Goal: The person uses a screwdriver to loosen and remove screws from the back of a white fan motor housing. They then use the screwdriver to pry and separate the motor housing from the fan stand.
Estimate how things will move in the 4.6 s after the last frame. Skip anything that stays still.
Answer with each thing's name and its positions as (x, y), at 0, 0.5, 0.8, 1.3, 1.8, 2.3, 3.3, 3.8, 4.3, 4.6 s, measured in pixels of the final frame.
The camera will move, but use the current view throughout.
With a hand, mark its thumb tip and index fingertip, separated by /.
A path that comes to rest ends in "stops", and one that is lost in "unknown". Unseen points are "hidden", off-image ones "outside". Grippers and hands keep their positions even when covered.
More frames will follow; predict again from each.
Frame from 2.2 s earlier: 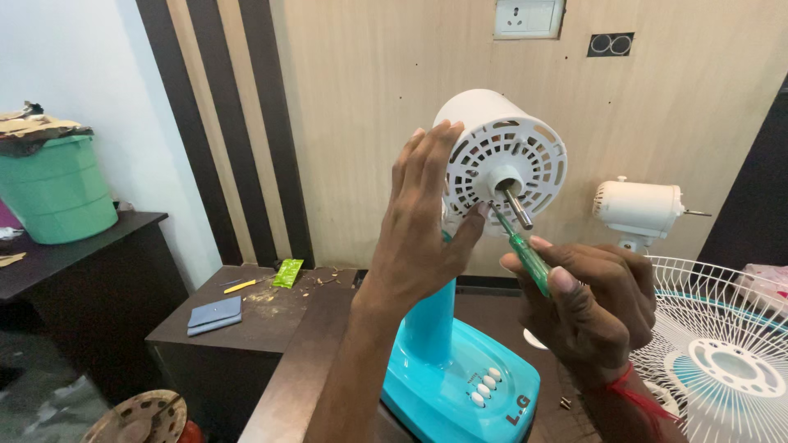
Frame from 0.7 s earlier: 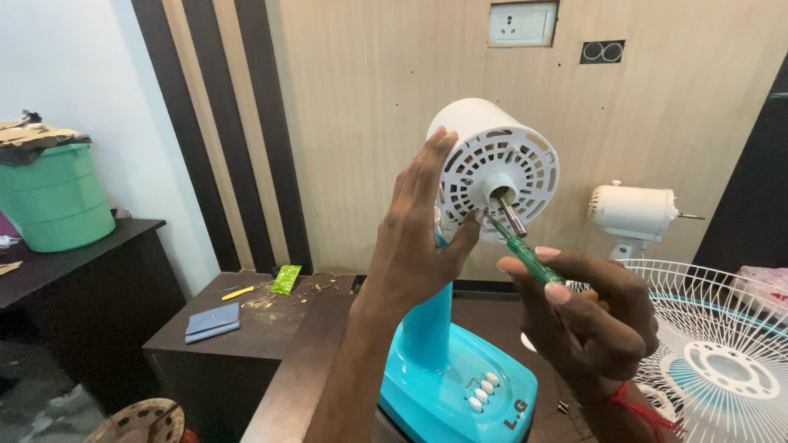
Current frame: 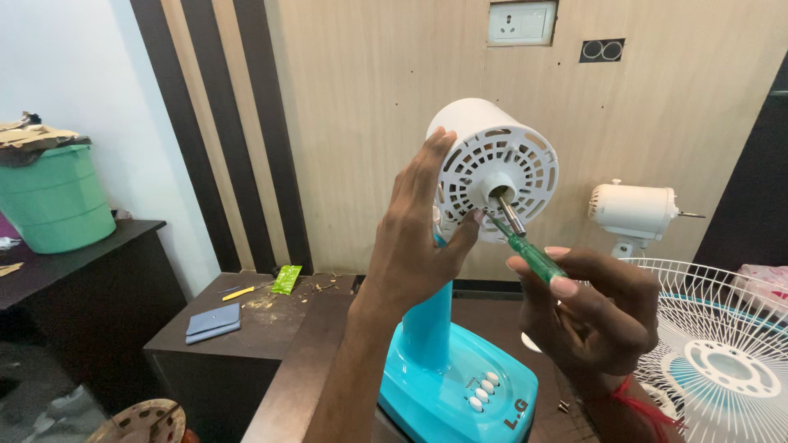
right hand: (519, 263)/(555, 273) (516, 270)/(560, 273) (509, 267)/(551, 268) (520, 260)/(563, 265) (521, 261)/(558, 269) (498, 275)/(543, 268) (504, 275)/(542, 274) (506, 280)/(537, 268) (523, 256)/(561, 256) (505, 271)/(541, 266)

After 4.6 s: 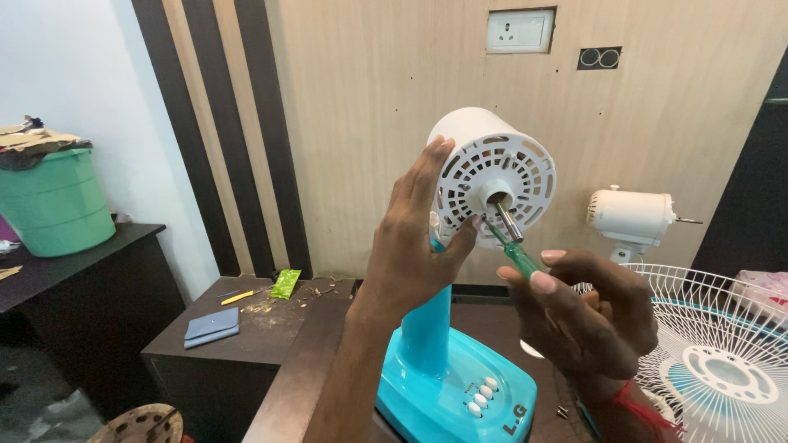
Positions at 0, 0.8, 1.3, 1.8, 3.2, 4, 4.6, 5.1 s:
left hand: (474, 221)/(443, 139) (475, 220)/(441, 141) (473, 222)/(442, 142) (475, 221)/(442, 139) (494, 235)/(479, 212) (490, 234)/(480, 216) stops
right hand: (505, 274)/(541, 270) (492, 282)/(524, 283) (517, 283)/(540, 278) (525, 283)/(528, 281) (510, 283)/(536, 290) (520, 280)/(539, 288) (519, 285)/(534, 287) (515, 299)/(530, 296)

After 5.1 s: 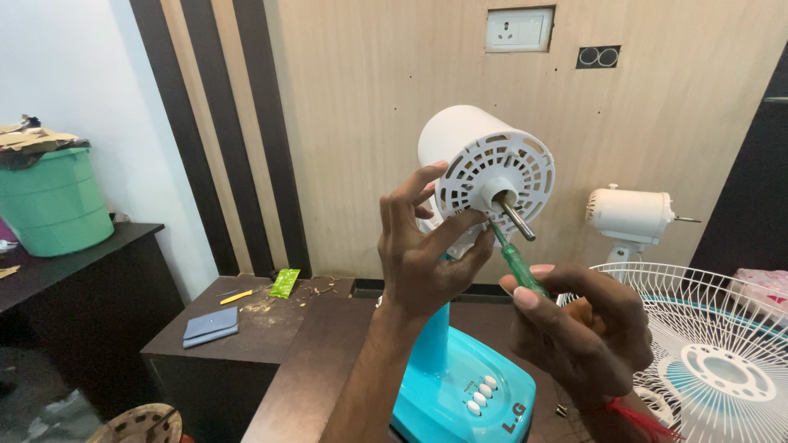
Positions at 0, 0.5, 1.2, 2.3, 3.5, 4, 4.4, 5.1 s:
green-handled screwdriver: (516, 265) (519, 260) (511, 269) (500, 269) (513, 265) (516, 276) (515, 263) (544, 291)
right hand: (515, 299)/(531, 296) (506, 282)/(529, 283) (499, 286)/(509, 284) (497, 296)/(517, 295) (509, 294)/(518, 287) (505, 290)/(509, 288) (519, 288)/(525, 287) (525, 298)/(545, 288)

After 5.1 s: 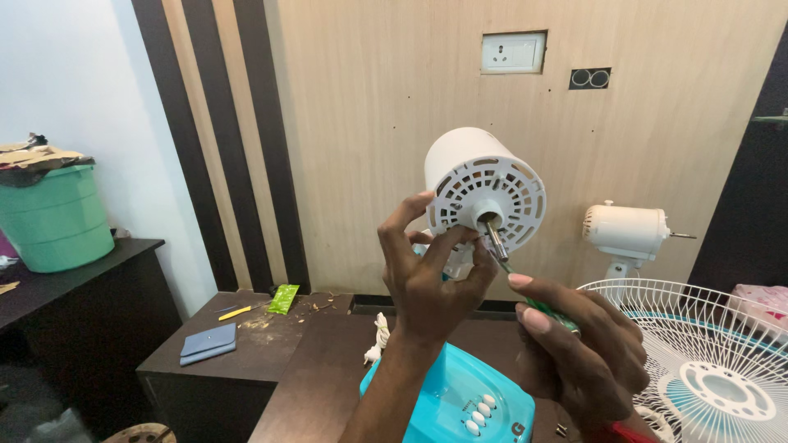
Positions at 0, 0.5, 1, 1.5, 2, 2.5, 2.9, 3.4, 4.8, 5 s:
green-handled screwdriver: (537, 305) (546, 304) (544, 303) (520, 294) (513, 289) (504, 286) (512, 282) (536, 290) (719, 281) (703, 278)
small metal screw: (480, 236) hidden hidden hidden (476, 239) (476, 242) (478, 239) (486, 239) (607, 286) (604, 289)
left hand: (479, 244)/(470, 233) (482, 234)/(468, 229) (480, 234)/(466, 230) (481, 239)/(466, 231) (483, 241)/(466, 234) (485, 241)/(468, 233) (478, 241)/(466, 234) (487, 237)/(471, 232) (587, 283)/(608, 265) (610, 303)/(597, 265)
right hand: (520, 312)/(538, 302) (538, 312)/(563, 311) (528, 315)/(556, 308) (509, 308)/(538, 304) (497, 298)/(536, 295) (499, 294)/(525, 298) (503, 297)/(540, 299) (529, 309)/(570, 307) (623, 293)/(626, 286) (629, 300)/(630, 290)

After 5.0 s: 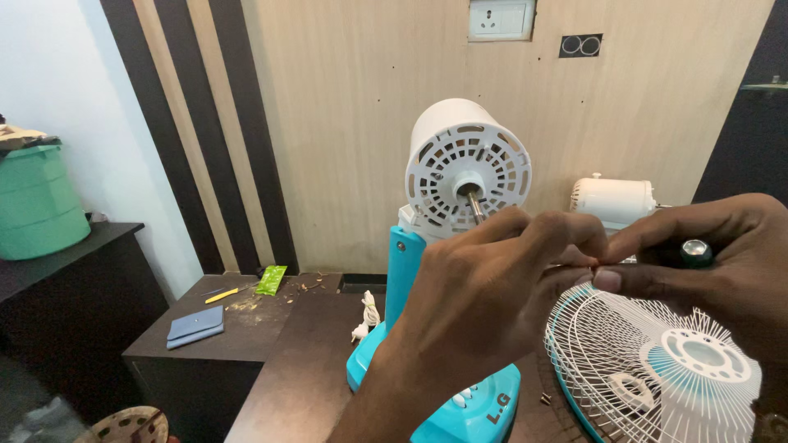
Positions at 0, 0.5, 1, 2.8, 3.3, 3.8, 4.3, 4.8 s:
green-handled screwdriver: (693, 252) (707, 264) (727, 252) (531, 366) (529, 387) (534, 388) (588, 371) (590, 381)
left hand: (598, 279)/(584, 240) (581, 247)/(517, 220) (540, 194)/(504, 196) unknown
right hand: (618, 277)/(619, 267) (615, 288)/(604, 266) (627, 238)/(644, 232) (516, 374)/(510, 353) (513, 393)/(507, 374) (513, 390)/(512, 370) (564, 370)/(557, 352) (560, 385)/(557, 373)

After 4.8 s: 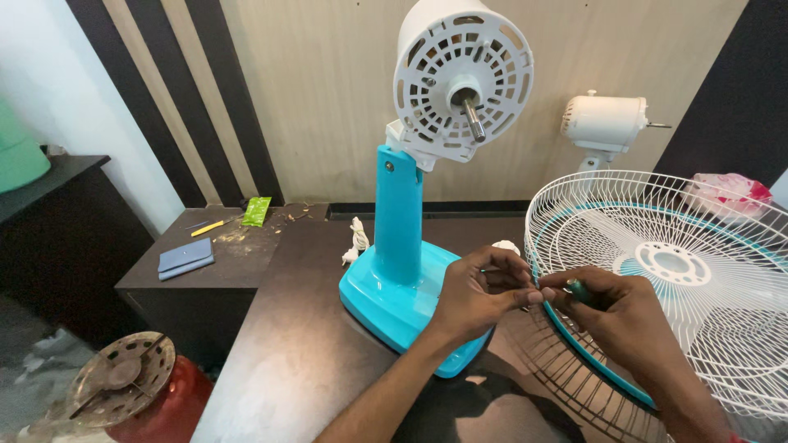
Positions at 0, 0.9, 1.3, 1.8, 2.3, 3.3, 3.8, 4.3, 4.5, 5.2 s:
green-handled screwdriver: (579, 290) (570, 293) (543, 303) (533, 312) (551, 313) (586, 163) (607, 137) (623, 128) (575, 135) (495, 139)
left hand: (539, 293)/(526, 266) (491, 269)/(481, 251) (485, 266)/(481, 255) (485, 270)/(480, 259) (488, 271)/(482, 260) (442, 241)/(434, 230) (416, 210)/(357, 174) (370, 65)/(338, 47) (386, 91)/(374, 72) (421, 124)/(385, 83)
right hand: (549, 296)/(547, 287) (557, 309)/(551, 300) (548, 310)/(548, 312) (538, 328)/(540, 314) (550, 313)/(544, 306) (624, 102)/(564, 144) (687, 115)/(617, 105) (677, 141)/(652, 96) (594, 149)/(590, 113) (476, 146)/(520, 130)

